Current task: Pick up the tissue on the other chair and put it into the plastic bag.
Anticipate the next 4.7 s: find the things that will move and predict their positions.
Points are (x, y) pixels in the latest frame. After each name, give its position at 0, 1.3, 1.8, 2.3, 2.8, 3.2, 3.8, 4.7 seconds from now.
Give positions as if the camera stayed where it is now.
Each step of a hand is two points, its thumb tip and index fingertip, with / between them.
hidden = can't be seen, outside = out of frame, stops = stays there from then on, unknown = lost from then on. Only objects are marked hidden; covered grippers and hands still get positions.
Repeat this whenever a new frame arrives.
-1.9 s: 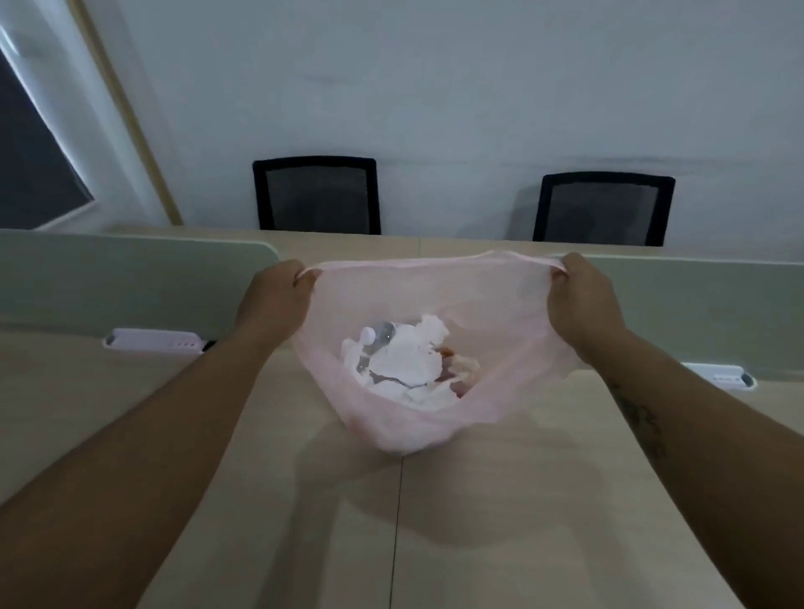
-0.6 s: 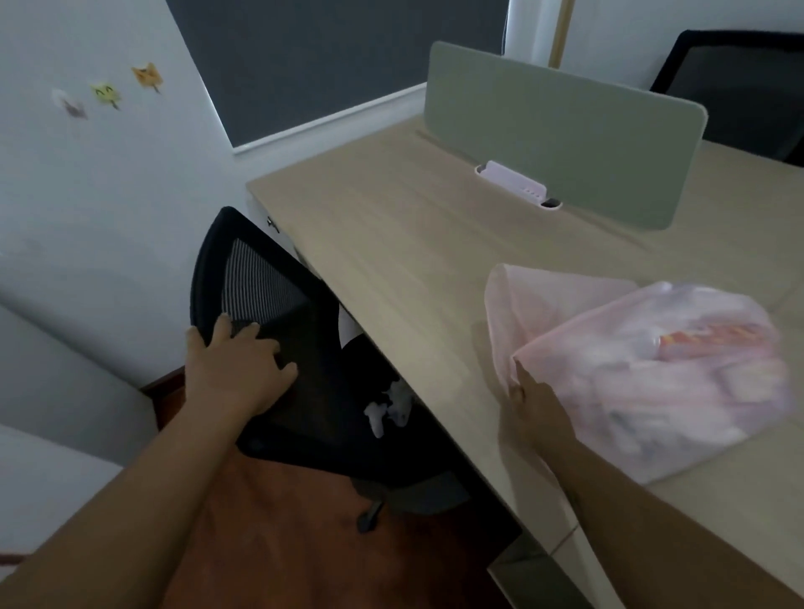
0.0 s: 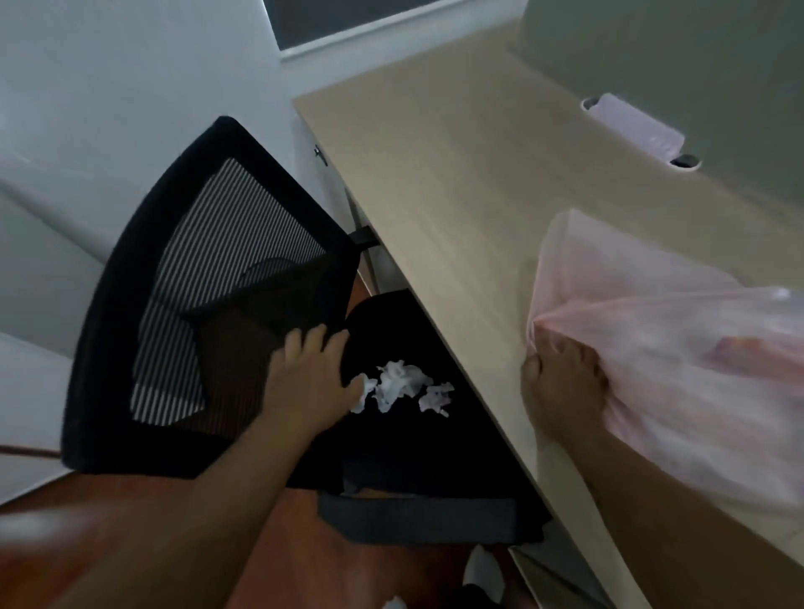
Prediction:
pink plastic bag: (678, 358) (538, 257) (569, 268) (649, 302) (687, 306) (723, 290) (621, 303) (711, 343)
black mesh office chair: (276, 358) (276, 358) (276, 358) (276, 358) (276, 358) (276, 358) (276, 358) (377, 382)
bunch of crumpled white tissues: (400, 387) (355, 397) (363, 405) (378, 291) (618, 222) (607, 281) stops
left hand: (366, 371)/(345, 322) (369, 398)/(357, 383) (383, 411)/(368, 398) (392, 285)/(387, 300) (656, 219)/(629, 228) (729, 232)/(708, 204) (149, 215)/(75, 170) (275, 282)/(251, 293)
right hand: (539, 359)/(543, 334) (512, 308)/(517, 298) (510, 308)/(512, 289) (541, 276)/(530, 279) outside/(777, 229) outside (669, 146)/(652, 179) (787, 184)/(747, 219)

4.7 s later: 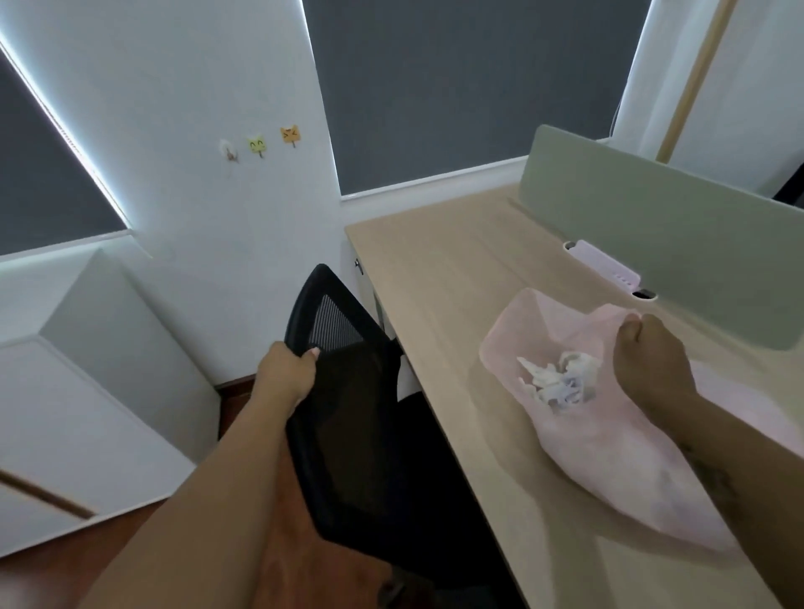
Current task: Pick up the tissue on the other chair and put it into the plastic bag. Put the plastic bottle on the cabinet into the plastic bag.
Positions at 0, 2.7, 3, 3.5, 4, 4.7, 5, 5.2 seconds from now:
pink plastic bag: (616, 421) outside outside outside outside outside outside outside
left hand: (314, 349)/(295, 356) outside outside outside outside outside outside outside
right hand: (638, 313)/(630, 334) outside outside outside outside outside outside outside

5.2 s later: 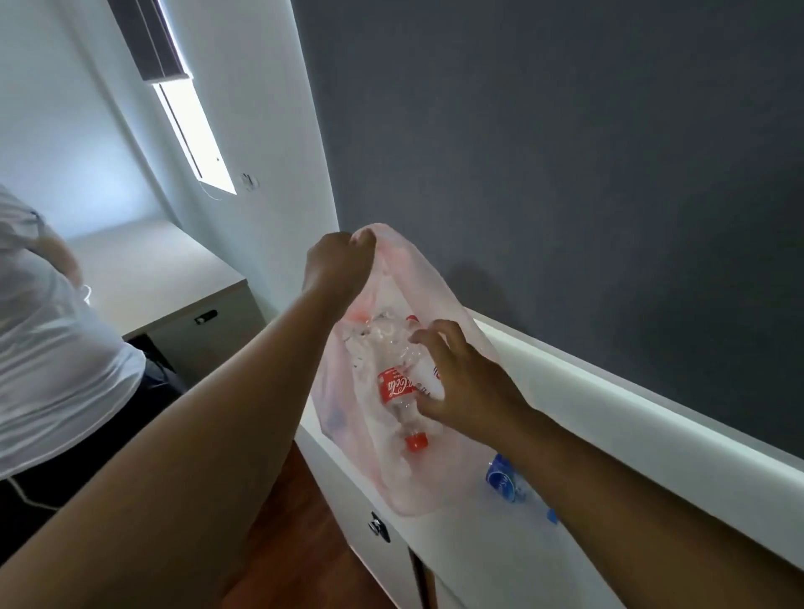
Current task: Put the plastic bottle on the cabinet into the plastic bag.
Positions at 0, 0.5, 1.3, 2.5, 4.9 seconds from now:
pink plastic bag: (396, 374) (379, 367) (387, 382) (375, 365) (209, 317)
clear bottle with white label: (417, 364) (339, 350) (339, 350) hidden hidden
crumpled white tissue: (504, 402) (504, 402) hidden (349, 354) hidden
left hand: (361, 230)/(364, 266) (335, 237)/(325, 269) (334, 265)/(321, 302) (350, 213)/(349, 254) unknown
right hand: (405, 395)/(409, 333) (360, 374)/(379, 336) (467, 406)/(480, 385) (331, 379)/(329, 315) (381, 271)/(378, 282)

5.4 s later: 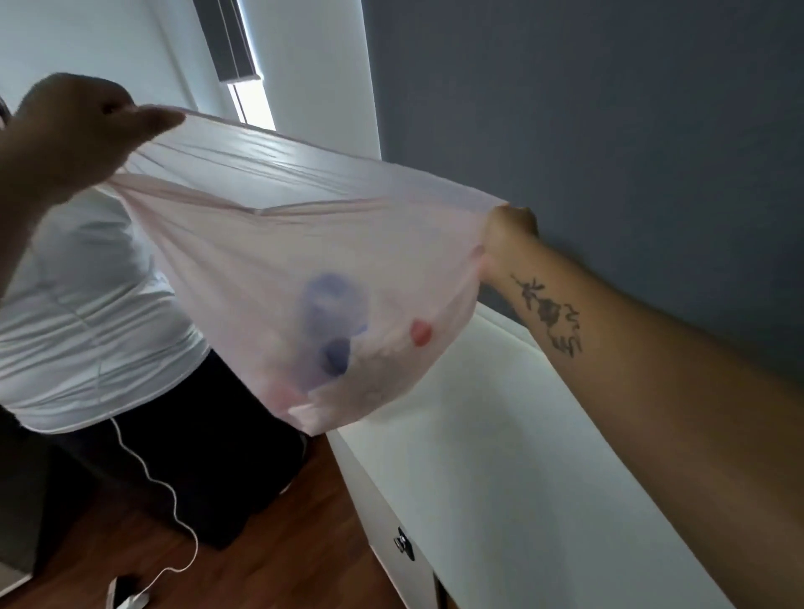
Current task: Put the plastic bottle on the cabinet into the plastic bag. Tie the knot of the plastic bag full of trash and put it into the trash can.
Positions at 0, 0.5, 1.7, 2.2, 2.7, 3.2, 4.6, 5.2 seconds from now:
pink plastic bag: (390, 304) (544, 291) (779, 416) (697, 447) (685, 471) (689, 459) (707, 470) (701, 482)

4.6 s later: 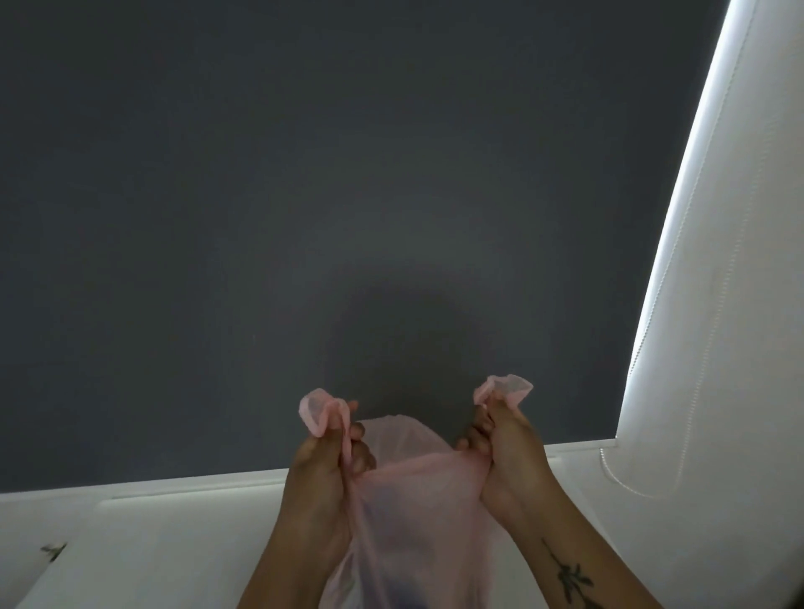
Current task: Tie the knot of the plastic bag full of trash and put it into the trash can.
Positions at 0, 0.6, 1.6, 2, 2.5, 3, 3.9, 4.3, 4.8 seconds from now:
pink plastic bag: (412, 521) (415, 533) (417, 545) (423, 544) (417, 552) (414, 548) (413, 540) stops
left hand: (340, 407)/(358, 408) (366, 405)/(372, 398) (345, 394)/(390, 415) (411, 416)/(413, 401) (406, 416)/(420, 427) (369, 415)/(386, 433) (368, 425)/(385, 450) (413, 423)/(415, 410) (410, 417)/(410, 425)
right hand: (486, 389)/(479, 405) (470, 389)/(453, 385) (493, 378)/(445, 396) (433, 388)/(430, 405) (411, 431)/(409, 410) (452, 403)/(444, 414) (438, 430)/(433, 452) (416, 417)/(396, 433) (429, 407)/(405, 405)

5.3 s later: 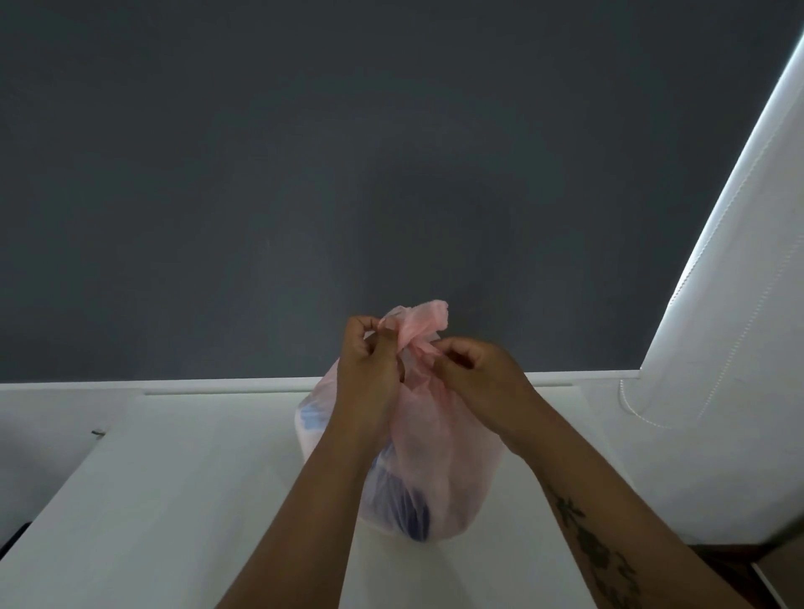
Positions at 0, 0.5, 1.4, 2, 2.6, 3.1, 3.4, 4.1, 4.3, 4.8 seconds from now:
pink plastic bag: (417, 442) (412, 442) (409, 444) (410, 438) (416, 438) (414, 437) (414, 435) (417, 415) (415, 406) (419, 431)
left hand: (387, 313)/(389, 324) (412, 316)/(420, 320) (386, 321)/(392, 336) (401, 317)/(389, 343) (404, 311)/(397, 340) (404, 313)/(397, 341) (392, 317)/(391, 342) (360, 316)/(359, 342) (340, 331)/(338, 359) (362, 348)/(356, 359)
right hand: (423, 350)/(414, 350) (427, 324)/(418, 318) (428, 343)/(416, 353) (432, 366)/(425, 361) (430, 366)/(431, 331) (438, 345)/(431, 350) (458, 331)/(451, 334) (501, 318)/(496, 310) (514, 325)/(513, 318) (506, 326)/(499, 321)

